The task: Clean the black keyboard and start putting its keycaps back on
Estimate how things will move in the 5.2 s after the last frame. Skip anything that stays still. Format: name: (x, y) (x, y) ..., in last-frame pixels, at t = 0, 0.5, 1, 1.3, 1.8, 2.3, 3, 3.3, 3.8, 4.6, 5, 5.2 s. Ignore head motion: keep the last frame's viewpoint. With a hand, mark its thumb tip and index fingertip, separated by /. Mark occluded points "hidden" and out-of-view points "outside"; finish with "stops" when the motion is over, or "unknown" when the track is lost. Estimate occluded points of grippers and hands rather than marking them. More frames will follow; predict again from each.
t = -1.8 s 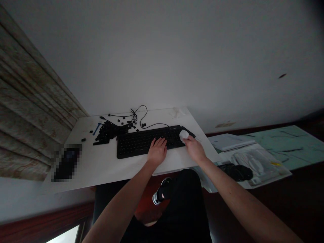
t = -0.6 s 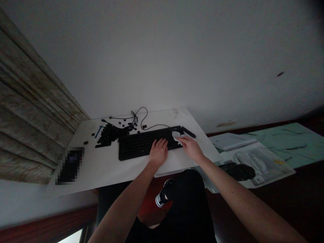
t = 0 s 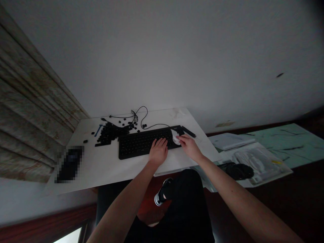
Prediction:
white cleaning wipe: (175, 137) (180, 136) (175, 133) (181, 134) (181, 134) (180, 133) (170, 131) (176, 129) (179, 129) (170, 128) (169, 130) (177, 128)
right hand: (181, 142)/(175, 138) (184, 141)/(178, 138) (182, 139)/(176, 138) (186, 140)/(180, 139) (187, 140)/(182, 139) (186, 138)/(180, 136) (176, 136)/(170, 134) (181, 133)/(176, 133) (185, 133)/(181, 132) (176, 133)/(170, 130) (176, 134)/(170, 130) (182, 132)/(177, 130)

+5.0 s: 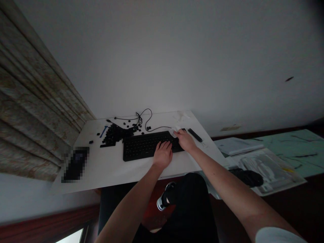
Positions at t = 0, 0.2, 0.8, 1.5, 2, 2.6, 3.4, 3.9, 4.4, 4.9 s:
white cleaning wipe: (173, 132) (182, 131) (176, 133) (176, 134) (176, 133) (182, 135) (186, 135) (183, 136) (178, 137) (177, 140)
right hand: (181, 137)/(174, 133) (186, 136)/(181, 133) (184, 139)/(177, 135) (178, 137)/(176, 135) (179, 136)/(177, 137) (186, 136)/(182, 136) (190, 139)/(184, 137) (187, 141)/(180, 138) (185, 142)/(178, 138) (184, 145)/(177, 141)

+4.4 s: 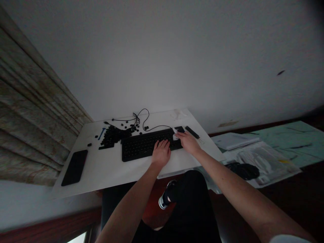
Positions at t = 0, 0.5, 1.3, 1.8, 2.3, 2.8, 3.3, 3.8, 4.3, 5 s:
white cleaning wipe: (176, 135) (174, 138) (174, 140) (179, 140) (177, 142) (179, 142) (173, 138) (119, 141) (147, 138) (125, 142)
left hand: (169, 149)/(171, 143) (169, 149)/(171, 143) (169, 149)/(171, 143) (169, 149)/(171, 143) (159, 148)/(163, 144) (118, 153)/(118, 147) (121, 153)/(123, 148) stops
right hand: (183, 139)/(176, 136) (182, 142)/(175, 139) (184, 145)/(175, 140) (185, 147)/(176, 141) (183, 149)/(173, 144) (185, 151)/(175, 146) (177, 144)/(170, 138) (121, 144)/(120, 146) (152, 139)/(148, 140) (130, 142)/(126, 144)

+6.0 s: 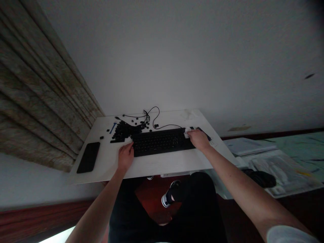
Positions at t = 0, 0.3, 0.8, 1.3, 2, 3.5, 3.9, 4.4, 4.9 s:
white cleaning wipe: (187, 133) (191, 133) (133, 144) (197, 134) (135, 146) (187, 139) (207, 140) (186, 161) (180, 170)
left hand: (132, 148)/(134, 143) (131, 149)/(134, 142) (131, 149)/(134, 143) (132, 149)/(134, 143) (130, 148)/(133, 143) (139, 151)/(139, 144) (138, 150)/(139, 145) (176, 160)/(176, 151) (171, 166)/(172, 154)
right hand: (192, 136)/(187, 136) (195, 134)/(191, 133) (137, 147)/(134, 148) (201, 140)/(193, 138) (138, 153)/(134, 152) (192, 149)/(184, 146) (207, 146)/(200, 142) (175, 163)/(172, 158) (175, 171)/(171, 168)

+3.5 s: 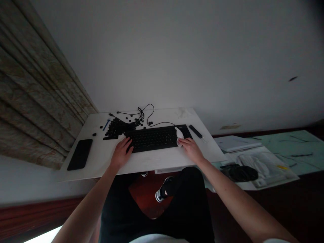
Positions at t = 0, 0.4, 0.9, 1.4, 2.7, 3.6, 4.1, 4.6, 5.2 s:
white cleaning wipe: (179, 136) (198, 137) (173, 155) (167, 164) (101, 110) (101, 116) stops
black spacebar keycap: (110, 138) (110, 138) (110, 138) (110, 138) (110, 138) (112, 138) (122, 135) (152, 145) (156, 150)
left hand: (132, 147)/(132, 141) (131, 146)/(132, 141) (167, 155)/(168, 147) (162, 161)/(164, 150) (103, 114)/(101, 111) (110, 140)/(113, 137) (121, 132)/(121, 132) (148, 146)/(149, 147) (148, 153)/(147, 146)
right hand: (184, 146)/(176, 143) (198, 143)/(192, 139) (166, 158)/(164, 154) (165, 165)/(162, 163) (184, 137)/(185, 134) (186, 134)/(187, 133) (187, 133)/(187, 132) (166, 144)/(166, 138) (161, 155)/(162, 151)

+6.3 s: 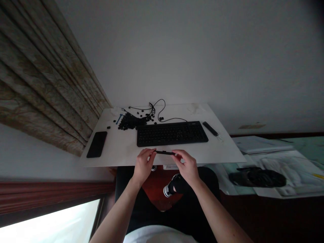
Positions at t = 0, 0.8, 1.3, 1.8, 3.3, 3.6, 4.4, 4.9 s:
black spacebar keycap: (165, 153) (159, 142) stops
left hand: (156, 154)/(158, 151) (153, 143)/(155, 141) (151, 142)/(153, 139) (151, 143)/(153, 140) stops
right hand: (173, 157)/(171, 153) (165, 142)/(162, 140) (166, 143)/(162, 140) (166, 142)/(162, 139) (165, 144)/(162, 142) (165, 144)/(162, 142) (164, 139)/(163, 140) (163, 141)/(167, 141)

